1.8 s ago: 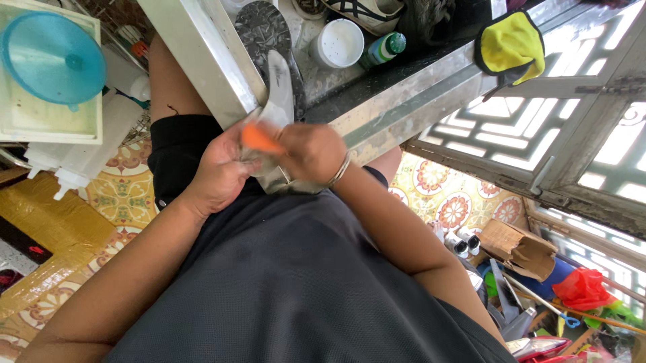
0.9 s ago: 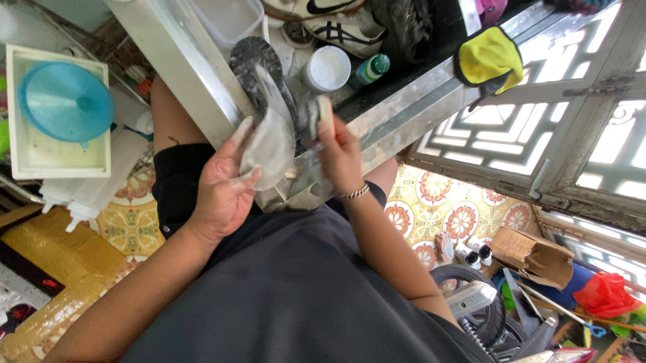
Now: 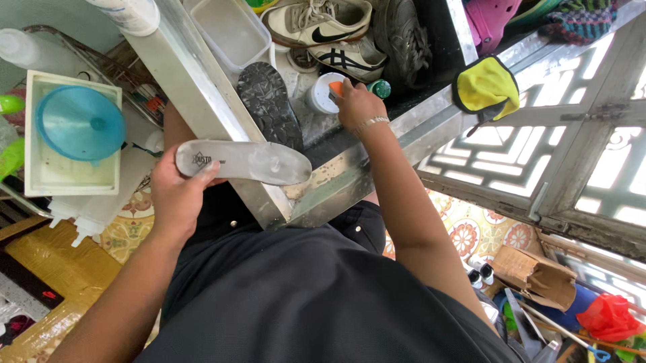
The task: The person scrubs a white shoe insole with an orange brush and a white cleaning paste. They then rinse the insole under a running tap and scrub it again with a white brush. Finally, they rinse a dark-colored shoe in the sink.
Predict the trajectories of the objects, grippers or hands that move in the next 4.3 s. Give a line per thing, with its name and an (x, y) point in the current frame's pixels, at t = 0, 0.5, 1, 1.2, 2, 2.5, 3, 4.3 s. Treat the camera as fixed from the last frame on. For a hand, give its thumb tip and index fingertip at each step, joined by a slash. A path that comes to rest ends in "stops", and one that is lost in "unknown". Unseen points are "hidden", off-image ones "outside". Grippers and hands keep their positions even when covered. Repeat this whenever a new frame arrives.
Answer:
white shoe insole: (244, 161) (236, 154) (297, 160) (294, 167) (272, 177) (274, 176) (279, 181) (268, 175)
orange-handled brush: (339, 93) (335, 90) (320, 146) (319, 155) (287, 186) (290, 181) (307, 170) (283, 182)
left hand: (216, 162)/(208, 147) (218, 150)/(217, 138) (302, 167)/(310, 156) (292, 176)/(303, 166) (276, 190)/(292, 176) (271, 193)/(291, 177) (280, 189)/(297, 174) (274, 192)/(287, 166)
right hand: (339, 101)/(347, 81) (331, 96)/(339, 83) (341, 130)/(342, 143) (339, 130)/(342, 144) (303, 167)/(304, 168) (304, 162)/(304, 163) (318, 149)/(322, 164) (295, 164)/(297, 164)

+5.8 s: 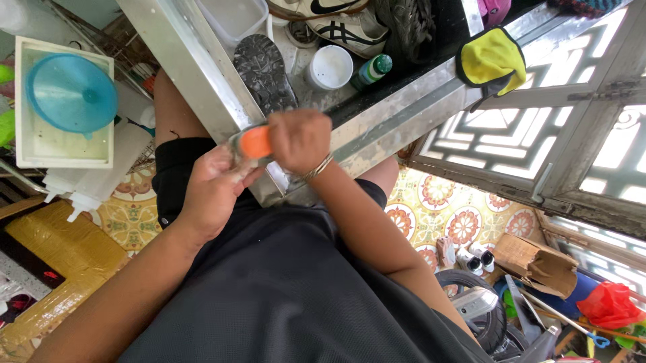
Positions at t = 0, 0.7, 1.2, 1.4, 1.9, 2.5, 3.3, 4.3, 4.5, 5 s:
white shoe insole: (242, 151) (236, 112) (256, 116) (255, 110) (254, 110) (256, 116) (308, 26) outside outside outside
orange-handled brush: (260, 141) (260, 119) (243, 148) (269, 122) (262, 134) (263, 149) (308, 100) stops
left hand: (251, 159)/(260, 144) (220, 146)/(220, 120) (232, 140)/(242, 109) (241, 147)/(244, 118) (243, 151)/(241, 119) (244, 157)/(240, 124) (282, 64)/(278, 34) outside outside outside
right hand: (271, 126)/(277, 125) (272, 104)/(273, 123) (253, 127)/(263, 144) (277, 109)/(283, 120) (271, 124)/(278, 127) (266, 128)/(273, 136) (323, 20)/(325, 10) outside outside outside

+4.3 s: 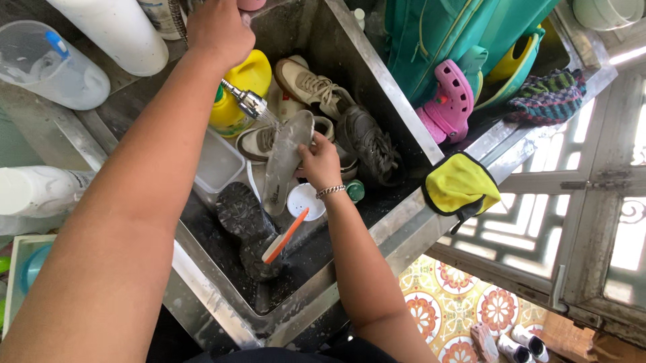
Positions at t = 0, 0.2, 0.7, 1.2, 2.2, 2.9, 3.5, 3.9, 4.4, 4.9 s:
white shoe insole: (286, 161) (277, 167) (282, 165) (281, 164) (285, 163) (292, 167) (284, 135) (284, 126) (285, 127) (300, 114)
yellow cloth with black trim: (460, 186) (460, 186) (460, 186) (434, 211) (252, 338) (429, 222) (440, 230) stops
left hand: (245, 18)/(238, 2) (264, 64)/(257, 57) (281, 153)/(285, 145) (269, 147)/(277, 133) (276, 140)/(278, 133) (296, 159)/(300, 154) (281, 136)/(281, 119) (290, 137)/(290, 132) (282, 126)/(285, 119) (295, 127)/(304, 125)
right hand: (300, 147)/(300, 134) (292, 149)/(290, 137) (337, 149)/(348, 133) (418, 227)/(432, 216) outside/(227, 362) (423, 251)/(425, 230) (300, 172)/(304, 160) (290, 144)/(293, 136) (298, 160)/(290, 156) (253, 193)/(251, 191)

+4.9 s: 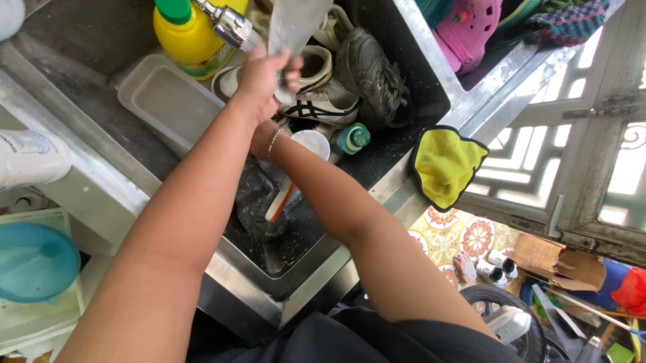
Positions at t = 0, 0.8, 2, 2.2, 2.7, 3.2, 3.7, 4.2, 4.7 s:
white shoe insole: (293, 30) (274, 52) (247, 122) (252, 141) (251, 137) (252, 141) (235, 136) (243, 141) (241, 147)
white scrubbing sponge block: hidden (303, 137) (285, 168) (289, 153) (278, 169) (277, 161) (278, 159) (276, 156) (289, 136)
left hand: (287, 48)/(297, 45) (283, 72)/(276, 57) (282, 186)/(271, 127) (276, 185)/(257, 120) (275, 178)/(243, 111) (254, 154)/(240, 109) (262, 139)/(257, 114) (262, 142)/(256, 116) (256, 146)/(247, 119)
right hand: (240, 137)/(237, 135) (320, 155)/(322, 141) (283, 187)/(293, 148) (285, 177)/(296, 143) (283, 188)/(284, 161) (281, 184)/(283, 162) (277, 181)/(288, 149) (278, 186)/(284, 154) (279, 167)/(290, 139)

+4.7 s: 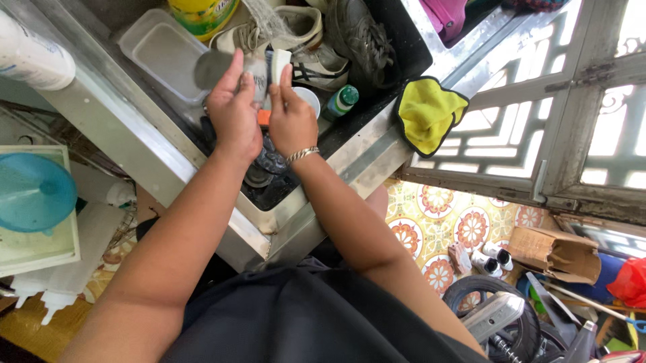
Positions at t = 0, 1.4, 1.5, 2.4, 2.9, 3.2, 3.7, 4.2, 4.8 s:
white shoe insole: (234, 75) (321, 202) (320, 208) (316, 205) (321, 203) (322, 203) (317, 203) (328, 203) (328, 205)
white scrubbing sponge block: (280, 66) (350, 174) (354, 177) (332, 183) (320, 197) (329, 192) (320, 192) (359, 175) (353, 184)
left hand: (248, 73)/(241, 48) (311, 229)/(303, 195) (314, 235)/(314, 210) (312, 234)/(312, 218) (312, 233)/(315, 211) (312, 235)/(316, 215) stops
right hand: (270, 94)/(281, 71) (363, 203)/(361, 175) (363, 201)/(355, 177) (349, 207)/(336, 179) (346, 215)/(330, 190) (359, 209)/(334, 188) (348, 201)/(326, 184) (376, 189)/(360, 168) (368, 200)/(351, 179)

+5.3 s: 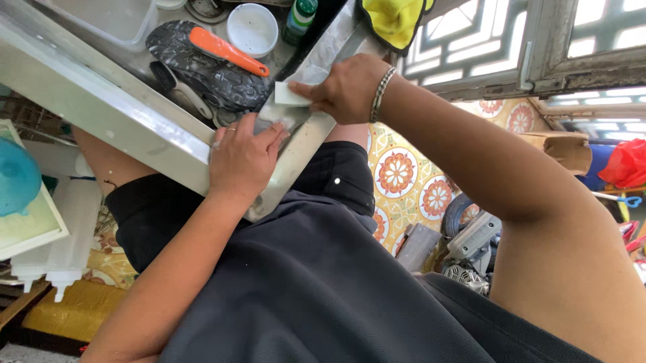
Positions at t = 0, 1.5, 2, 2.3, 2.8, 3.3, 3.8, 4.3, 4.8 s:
white shoe insole: (291, 109) (289, 103) (280, 113) (282, 109) (278, 102) (208, 31) outside outside outside
white scrubbing sponge block: (292, 93) (318, 70) (275, 88) (283, 79) (313, 11) (246, 32) hidden hidden hidden
left hand: (284, 138)/(281, 127) (281, 138)/(284, 122) (280, 138)/(284, 123) (281, 137)/(285, 121) (261, 124)/(259, 110) (211, 36)/outside outside outside outside
right hand: (318, 108)/(295, 89) (337, 85)/(319, 64) (302, 106)/(280, 85) (311, 96)/(289, 76) (328, 46)/(320, 3) outside/(230, 2) outside outside outside

